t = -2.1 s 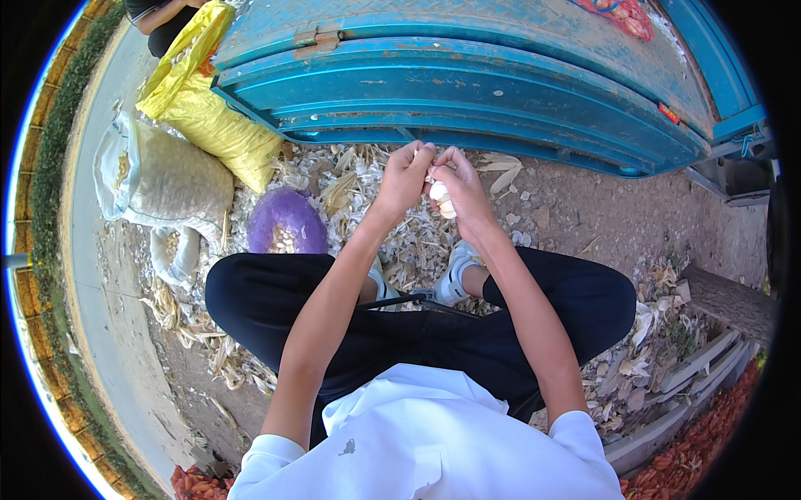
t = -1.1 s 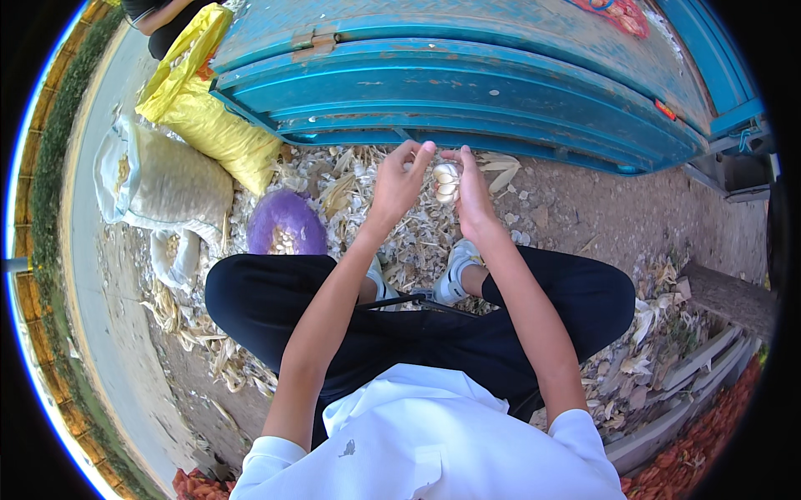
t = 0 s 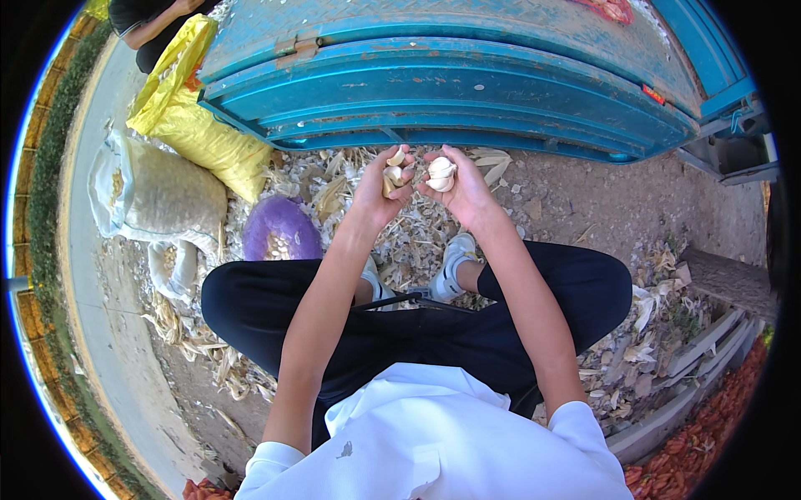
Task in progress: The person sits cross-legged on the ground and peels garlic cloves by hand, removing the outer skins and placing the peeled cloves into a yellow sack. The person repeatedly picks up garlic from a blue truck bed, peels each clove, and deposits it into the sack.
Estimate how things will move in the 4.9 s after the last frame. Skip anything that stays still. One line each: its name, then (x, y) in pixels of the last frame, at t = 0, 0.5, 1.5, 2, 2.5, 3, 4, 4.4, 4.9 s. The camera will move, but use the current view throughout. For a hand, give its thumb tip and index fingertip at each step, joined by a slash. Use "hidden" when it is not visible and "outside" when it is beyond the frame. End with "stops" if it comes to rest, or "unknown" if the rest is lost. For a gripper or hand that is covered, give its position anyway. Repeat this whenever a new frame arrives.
handful of garlic cloves: (393, 175) (348, 170) hidden hidden (400, 180) hidden hidden hidden hidden
left hand: (393, 148)/(403, 151) (336, 148)/(341, 145) (437, 178)/(421, 167) (399, 154)/(414, 165) (400, 166)/(412, 163) (157, 90)/(168, 92) (432, 174)/(425, 161) (421, 153)/(413, 160) (401, 146)/(411, 161)

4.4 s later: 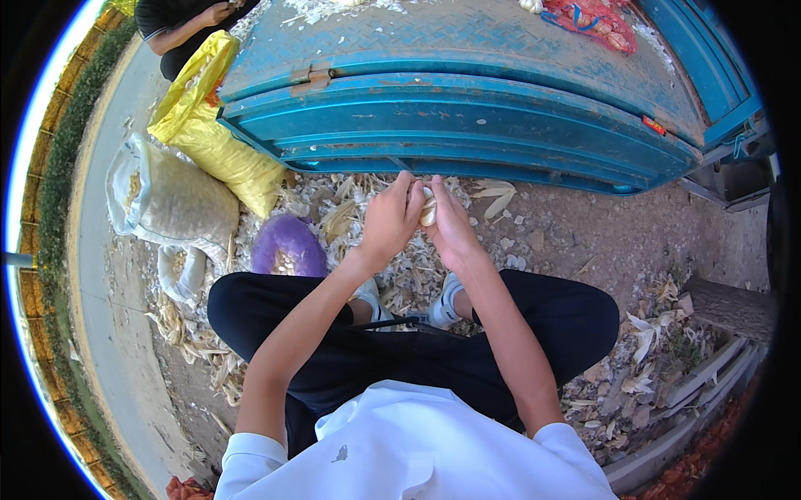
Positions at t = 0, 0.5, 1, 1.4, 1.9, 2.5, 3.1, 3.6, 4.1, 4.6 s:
partly split garlic bulb: (428, 206) (425, 202) (436, 198) (416, 204) (427, 223) (426, 218) (421, 206) (417, 210) (421, 204) (418, 210)
left hand: (420, 186)/(413, 191) (404, 177)/(412, 192) (367, 197)/(354, 207) (268, 229)/(261, 221) (426, 217)/(418, 199) (419, 203)/(404, 200) (410, 195)/(394, 198) (424, 214)/(401, 215) (395, 188)/(404, 193) (415, 221)/(400, 208)
right hand: (440, 178)/(416, 184) (431, 182)/(417, 185) (441, 181)/(426, 179) (423, 185)/(400, 183) (431, 190)/(416, 194) (422, 192)/(412, 198) (429, 181)/(419, 196) (420, 194)/(418, 209) (425, 184)/(418, 193) (422, 192)/(412, 201)

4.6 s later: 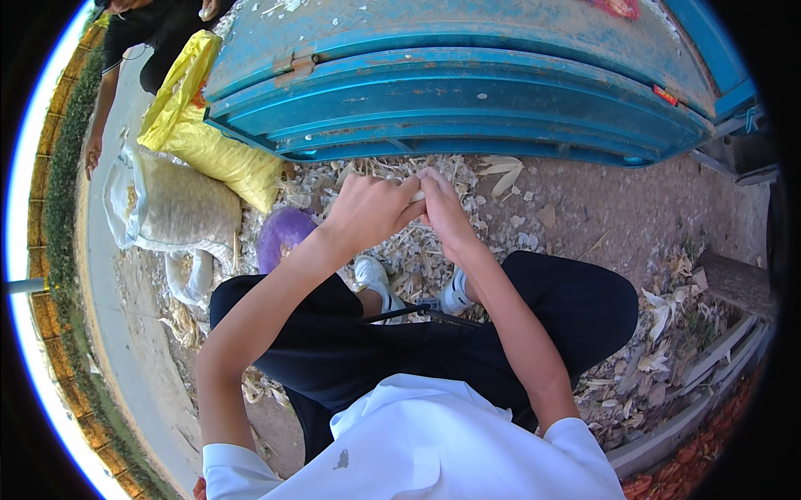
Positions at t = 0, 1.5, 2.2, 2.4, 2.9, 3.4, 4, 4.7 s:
partly split garlic bulb: (419, 195) (421, 188) (432, 191) (431, 195) (428, 203) (418, 213) (427, 203) (412, 214)
few garlic cloves: hidden hidden hidden (250, 183) hidden hidden (251, 268) hidden
left hand: (417, 207)/(400, 194) (424, 201)/(412, 190) (420, 201)/(400, 191) (262, 188)/(248, 180) (233, 256)/(243, 258) (259, 304)/(265, 294) (238, 256)/(241, 249) (320, 207)/(321, 202)
right hand: (422, 176)/(412, 185) (426, 171)/(417, 178) (428, 172)/(424, 180) (429, 175)/(426, 186) (423, 185)/(423, 193) (409, 195)/(407, 198) (424, 188)/(415, 189) (404, 202)/(403, 203)

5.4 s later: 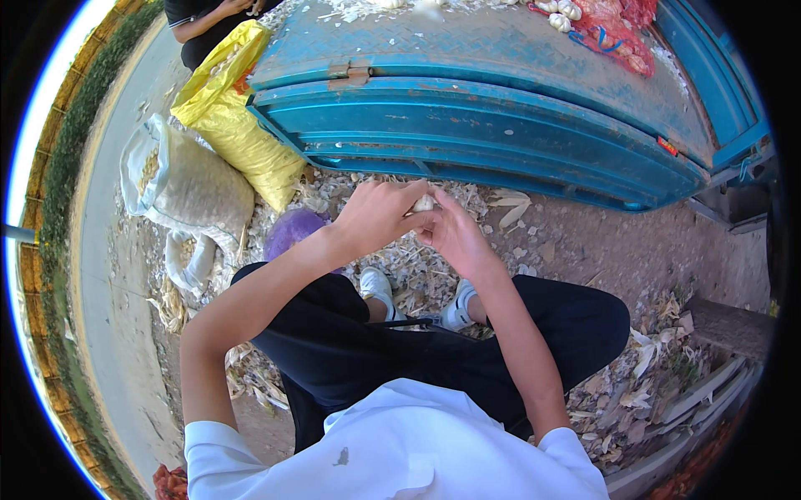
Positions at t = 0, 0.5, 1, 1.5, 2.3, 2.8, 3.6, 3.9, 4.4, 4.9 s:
partly split garlic bulb: (424, 204) (431, 205) (432, 209) (438, 204) (455, 203) (438, 202) hidden hidden hidden hidden
few garlic cloves: hidden hidden hidden (420, 198) (407, 208) (422, 214) (415, 201) (393, 174) hidden hidden
left hand: (431, 218)/(417, 199) (430, 217)/(426, 205) (430, 221)/(430, 209) (421, 210)/(418, 201) (415, 201)/(417, 202) (443, 214)/(439, 220) (422, 184)/(421, 208) (405, 152)/(405, 163) (277, 198)/(265, 216) (300, 286)/(306, 284)
right hand: (439, 190)/(416, 193) (439, 191)/(423, 209) (442, 195)/(427, 216) (435, 201)/(426, 200) (460, 182)/(450, 186) (451, 192)/(441, 190) (447, 200)/(443, 192) (456, 202)/(448, 200) (455, 204)/(447, 204) (467, 213)/(460, 217)

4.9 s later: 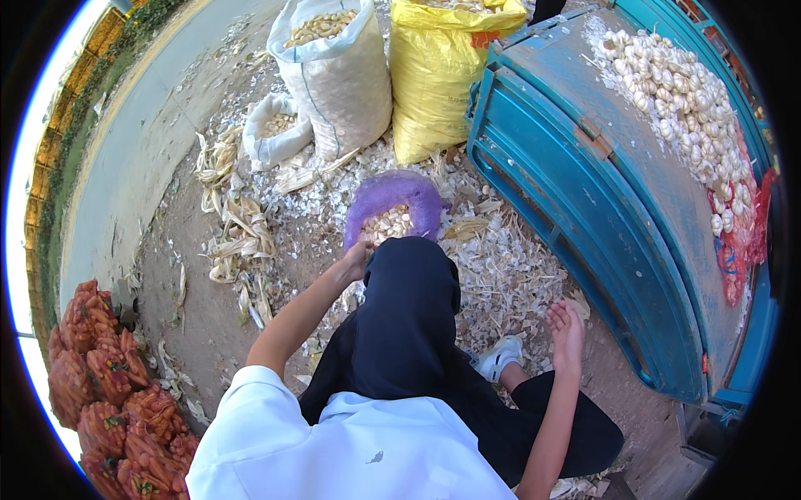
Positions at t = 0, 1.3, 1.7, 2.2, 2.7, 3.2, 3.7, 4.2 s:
whole white garlic bulb: hidden (616, 101) (616, 101) (640, 108) (641, 127) (560, 230) (559, 263) (558, 280)
left hand: (371, 243)/(379, 246) (610, 138)/(608, 112) (666, 154)/(665, 151) (667, 140)/(674, 126) (686, 149)/(678, 155) (635, 267)/(624, 253) (617, 297)/(613, 292) (603, 297)/(593, 296)
right hand: (569, 304)/(560, 302) (576, 342)/(574, 315) (558, 346)/(561, 323) (564, 341)/(568, 320) (556, 330)/(560, 314) (589, 313)/(596, 303) (602, 299)/(585, 298) (595, 313)/(584, 303)

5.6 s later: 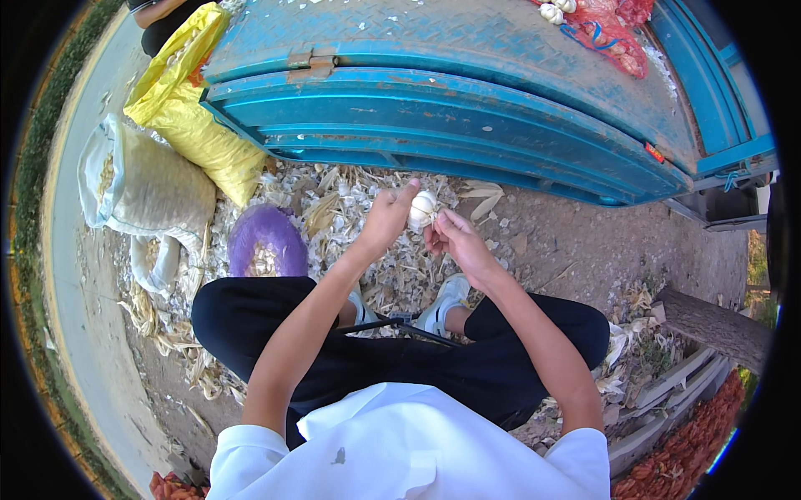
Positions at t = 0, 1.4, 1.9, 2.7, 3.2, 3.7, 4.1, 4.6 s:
whole white garlic bulb: (422, 209) (440, 199) (423, 194) (440, 195) (428, 192) (422, 199) stops
left hand: (415, 179)/(421, 210) (424, 189)/(414, 196) (407, 185)/(417, 198) (440, 202)/(435, 200) (437, 193)/(428, 189) (427, 196)/(418, 195) (423, 195)/(416, 195) (421, 194)/(417, 196)
right hand: (442, 210)/(436, 230) (455, 205)/(459, 219) (444, 197)/(442, 221) (456, 189)/(444, 212) (442, 192)/(429, 210) (438, 196)/(424, 217) (438, 197)/(424, 217) (438, 199)/(433, 226)

